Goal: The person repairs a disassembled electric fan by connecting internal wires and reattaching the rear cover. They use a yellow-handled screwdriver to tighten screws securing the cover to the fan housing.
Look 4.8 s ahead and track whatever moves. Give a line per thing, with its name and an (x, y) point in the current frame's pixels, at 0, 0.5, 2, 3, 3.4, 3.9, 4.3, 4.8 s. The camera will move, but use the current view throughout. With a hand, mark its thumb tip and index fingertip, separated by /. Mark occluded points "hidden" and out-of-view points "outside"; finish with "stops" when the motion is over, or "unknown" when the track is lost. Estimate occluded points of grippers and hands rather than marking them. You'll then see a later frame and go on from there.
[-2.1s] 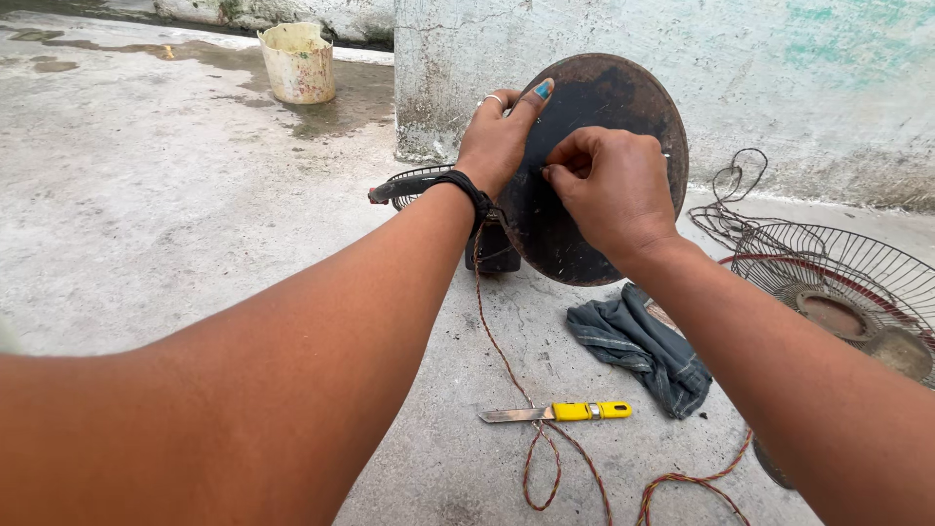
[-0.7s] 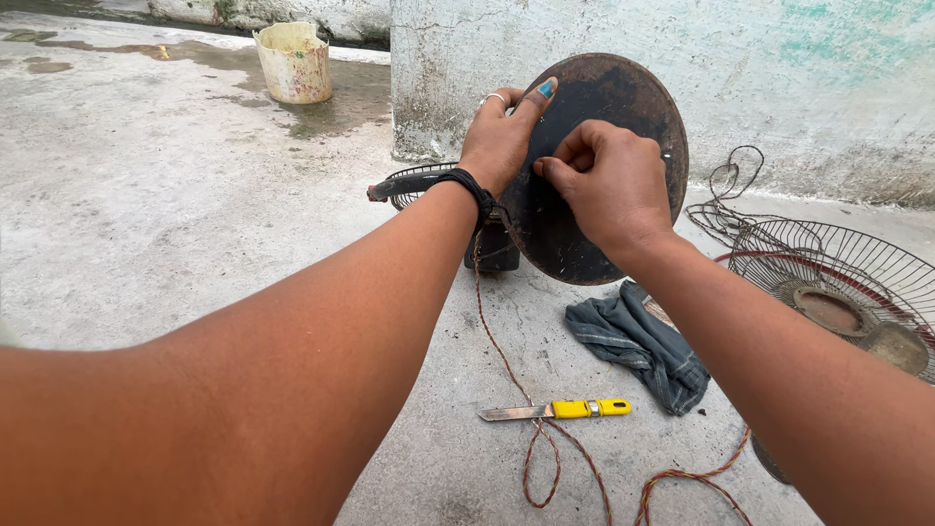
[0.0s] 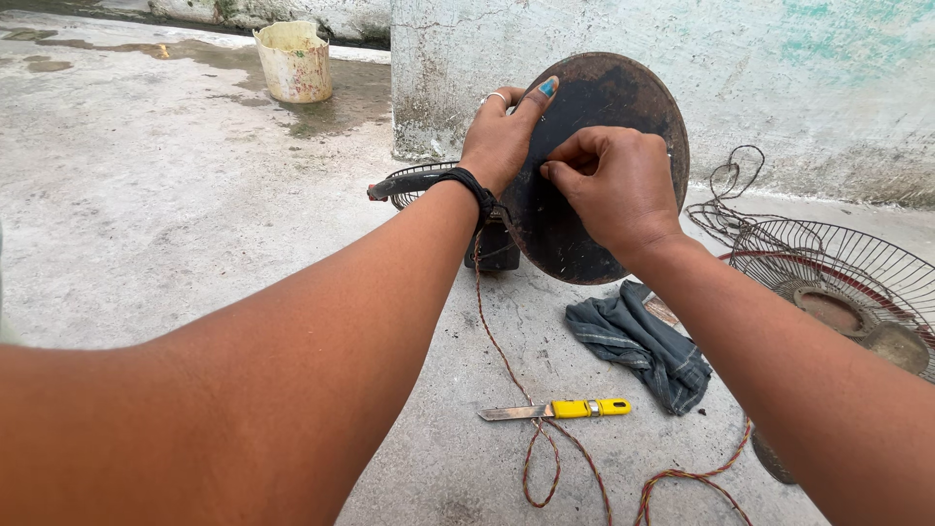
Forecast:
right hand: (551, 168)/(553, 162) (543, 169)/(559, 169) (546, 168)/(559, 170) (553, 167)/(558, 167) (544, 168)/(559, 169) (535, 167)/(567, 178) (552, 173)/(554, 164) (549, 168)/(556, 166)

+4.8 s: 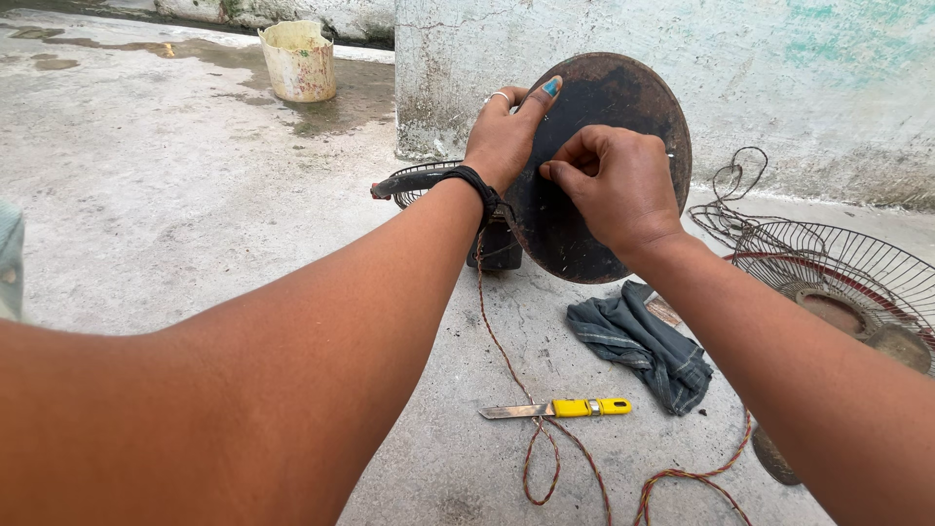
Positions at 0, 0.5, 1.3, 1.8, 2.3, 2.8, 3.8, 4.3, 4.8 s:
black electric fan with round base: (555, 210) (554, 211) (555, 213) (563, 206) (536, 141) (530, 106) (519, 86) (546, 61) (566, 47)
left hand: (556, 83)/(544, 103) (548, 88)/(543, 108) (564, 90)/(541, 116) (568, 78)/(542, 103) outside/(468, 23) outside outside outside outside
right hand: (552, 168)/(559, 166) (558, 167)/(556, 166) (558, 169)/(564, 170) (563, 161)/(572, 165) (537, 44)/(551, 41) outside outside outside outside

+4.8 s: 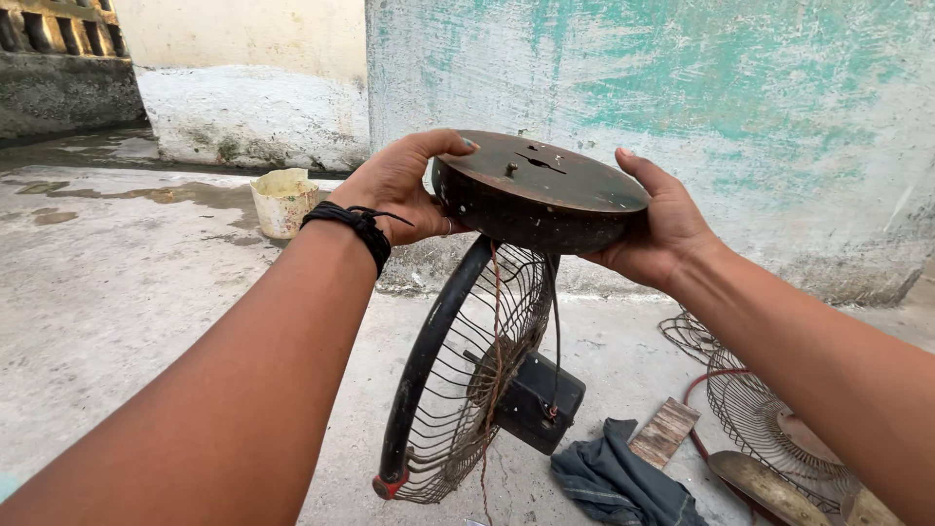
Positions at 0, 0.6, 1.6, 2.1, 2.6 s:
left hand: (466, 142)/(458, 151) (465, 121)/(467, 147) (458, 145)/(460, 152) (470, 147)/(471, 156) (472, 145)/(469, 153)
right hand: (619, 155)/(585, 179) (584, 164)/(572, 176) (493, 158)/(491, 154) (485, 164)/(518, 169) (510, 162)/(502, 159)

